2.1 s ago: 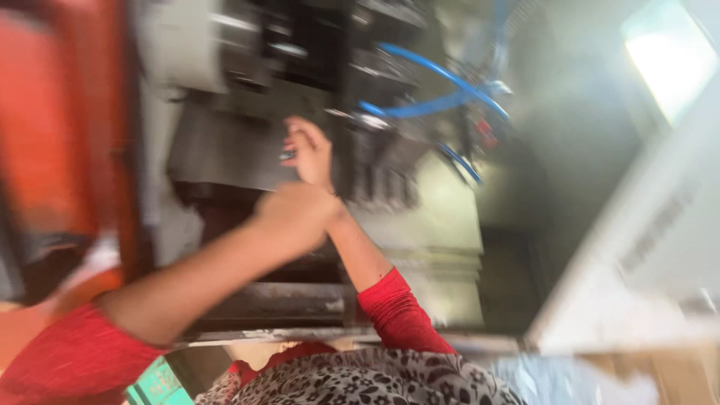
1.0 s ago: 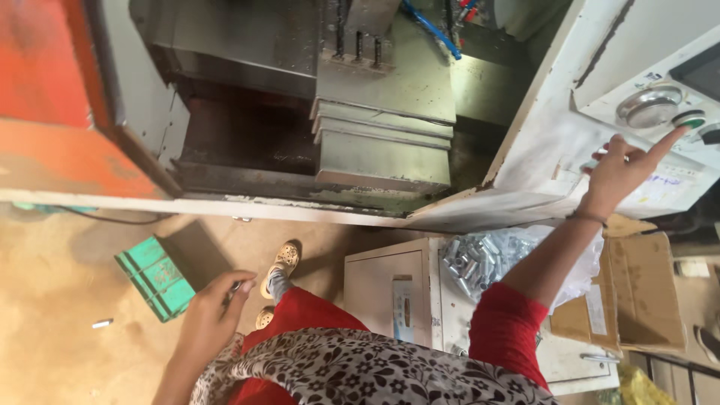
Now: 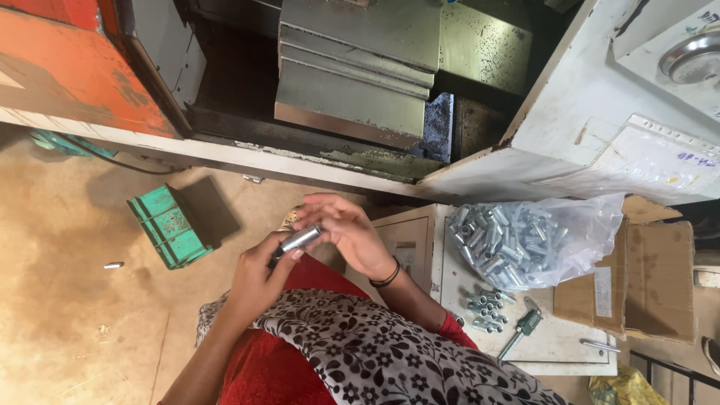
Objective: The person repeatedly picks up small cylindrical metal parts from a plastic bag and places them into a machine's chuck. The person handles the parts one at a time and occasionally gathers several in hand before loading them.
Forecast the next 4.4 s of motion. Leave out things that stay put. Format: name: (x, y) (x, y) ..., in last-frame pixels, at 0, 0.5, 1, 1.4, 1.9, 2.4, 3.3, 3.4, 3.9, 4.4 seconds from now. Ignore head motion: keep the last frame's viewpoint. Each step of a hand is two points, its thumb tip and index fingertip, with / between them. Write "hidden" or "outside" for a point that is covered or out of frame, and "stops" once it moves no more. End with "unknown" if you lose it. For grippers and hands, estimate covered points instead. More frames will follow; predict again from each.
small cylindrical metal sleeve: (302, 237) (308, 236) (368, 228) (524, 294) (512, 297) hidden hidden hidden hidden hidden
small cylindrical metal sleeve: (277, 254) (293, 243) (373, 248) (410, 244) (407, 242) (322, 252) (272, 132) (273, 92) outside outside
small cylindrical metal sleeve: (272, 264) (275, 261) (302, 264) (320, 256) (324, 260) (311, 266) (235, 182) (216, 144) hidden hidden
left hand: (298, 253)/(294, 243) (305, 249)/(295, 230) (329, 254)/(329, 232) (342, 251)/(345, 238) (348, 251)/(350, 237) (337, 257)/(344, 243) (215, 170)/(225, 162) (203, 120)/(220, 120) outside outside
right hand: (325, 220)/(306, 202) (318, 244)/(311, 223) (361, 236)/(366, 226) (522, 297)/(530, 295) (509, 301)/(520, 300) (358, 265)/(357, 240) (314, 164)/(311, 148) (320, 131)/(318, 113) outside outside

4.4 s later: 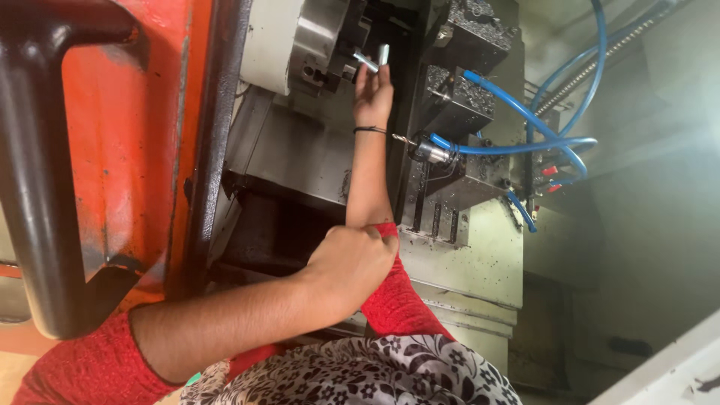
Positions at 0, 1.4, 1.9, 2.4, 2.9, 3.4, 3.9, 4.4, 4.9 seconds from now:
small cylindrical metal sleeve: (367, 62) (354, 67) (346, 114) (337, 170) outside outside outside outside outside
small cylindrical metal sleeve: (384, 54) (354, 48) (353, 41) (376, 86) stops
left hand: (366, 265)/(373, 251) (363, 278)/(372, 259) (354, 271)/(368, 249) (342, 208)/(349, 180) outside/(326, 401) outside outside outside outside
right hand: (385, 68)/(381, 63) (370, 54)/(366, 59) (365, 54)/(363, 52) (335, 162)/(336, 155) outside outside outside outside outside

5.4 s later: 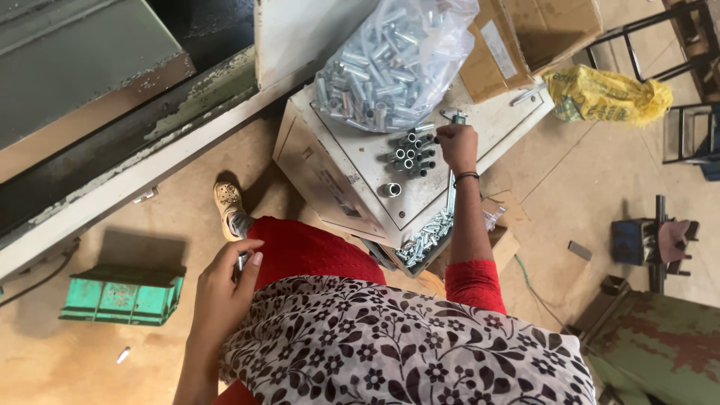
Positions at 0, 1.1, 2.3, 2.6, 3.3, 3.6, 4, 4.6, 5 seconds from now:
small cylindrical metal sleeve: (242, 261) (156, 307) outside outside outside outside outside outside outside
left hand: (256, 255)/(256, 241) (180, 297)/(155, 281) outside outside outside outside outside outside outside
right hand: (440, 135)/(439, 129) (172, 296)/(166, 284) outside outside outside outside outside outside outside

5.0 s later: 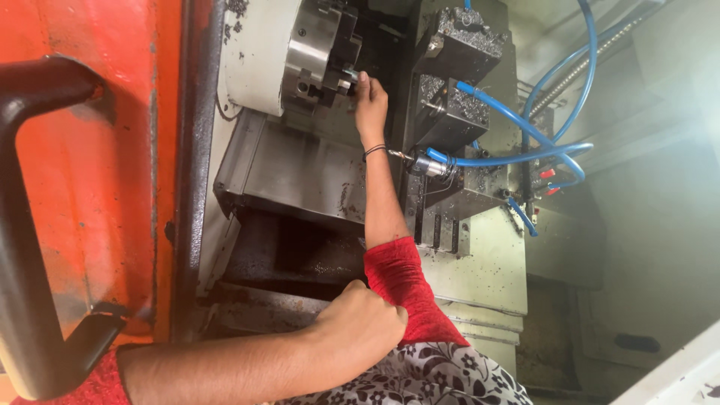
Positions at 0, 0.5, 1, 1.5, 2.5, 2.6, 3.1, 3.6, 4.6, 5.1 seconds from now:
small cylindrical metal sleeve: (351, 75) (362, 102) hidden hidden hidden hidden hidden hidden hidden hidden
left hand: (374, 335)/(377, 326) (372, 309)/(375, 304) (385, 371)/(421, 351) outside outside outside outside outside outside outside
right hand: (364, 74)/(357, 89) (359, 134)/(357, 136) outside outside outside outside outside outside outside outside

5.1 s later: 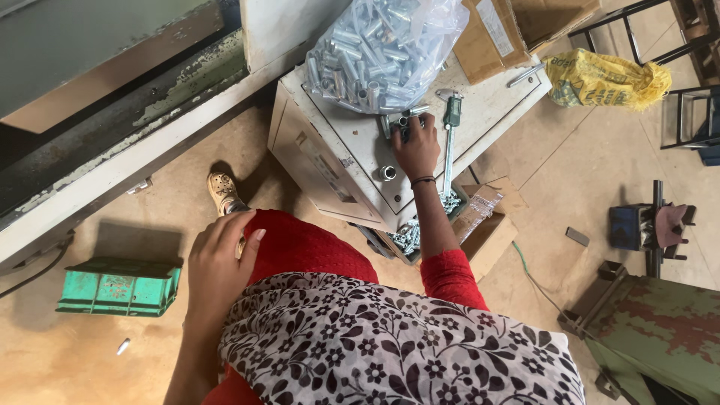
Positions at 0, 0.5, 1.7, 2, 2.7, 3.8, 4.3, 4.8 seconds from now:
large handful of metal sleeves: (407, 126) (409, 126) (527, 9) hidden hidden hidden hidden hidden
small handful of metal sleeves: (386, 126) (386, 126) (386, 126) (386, 126) (406, 125) (409, 135) (520, 83) (523, 2)
left hand: (260, 231)/(251, 213) (261, 230)/(255, 213) (246, 222)/(240, 209) (247, 222)/(240, 209) (250, 226)/(244, 211) (257, 223)/(250, 208) (254, 221)/(248, 206) (234, 233)/(227, 219)
right hand: (395, 129)/(407, 121) (398, 127)/(406, 124) (519, 5)/(525, 6) (501, 65)/(490, 63) (388, 135)/(414, 118) (396, 141)/(403, 133) (512, 88)/(512, 84) (523, 3)/(529, 1)

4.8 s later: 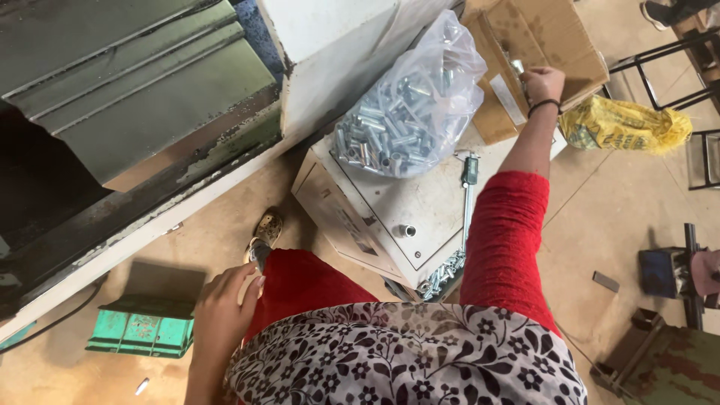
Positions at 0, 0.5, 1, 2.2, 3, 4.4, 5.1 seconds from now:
handful of metal sleeves: hidden hidden (383, 129) (369, 132) (356, 136) (386, 130) (391, 125)
right hand: (522, 68)/(527, 66) (408, 90)/(386, 99) (406, 132)/(366, 114) (367, 164)/(358, 107) (363, 149)/(347, 133) (380, 152)/(375, 125) (380, 141)/(382, 126)

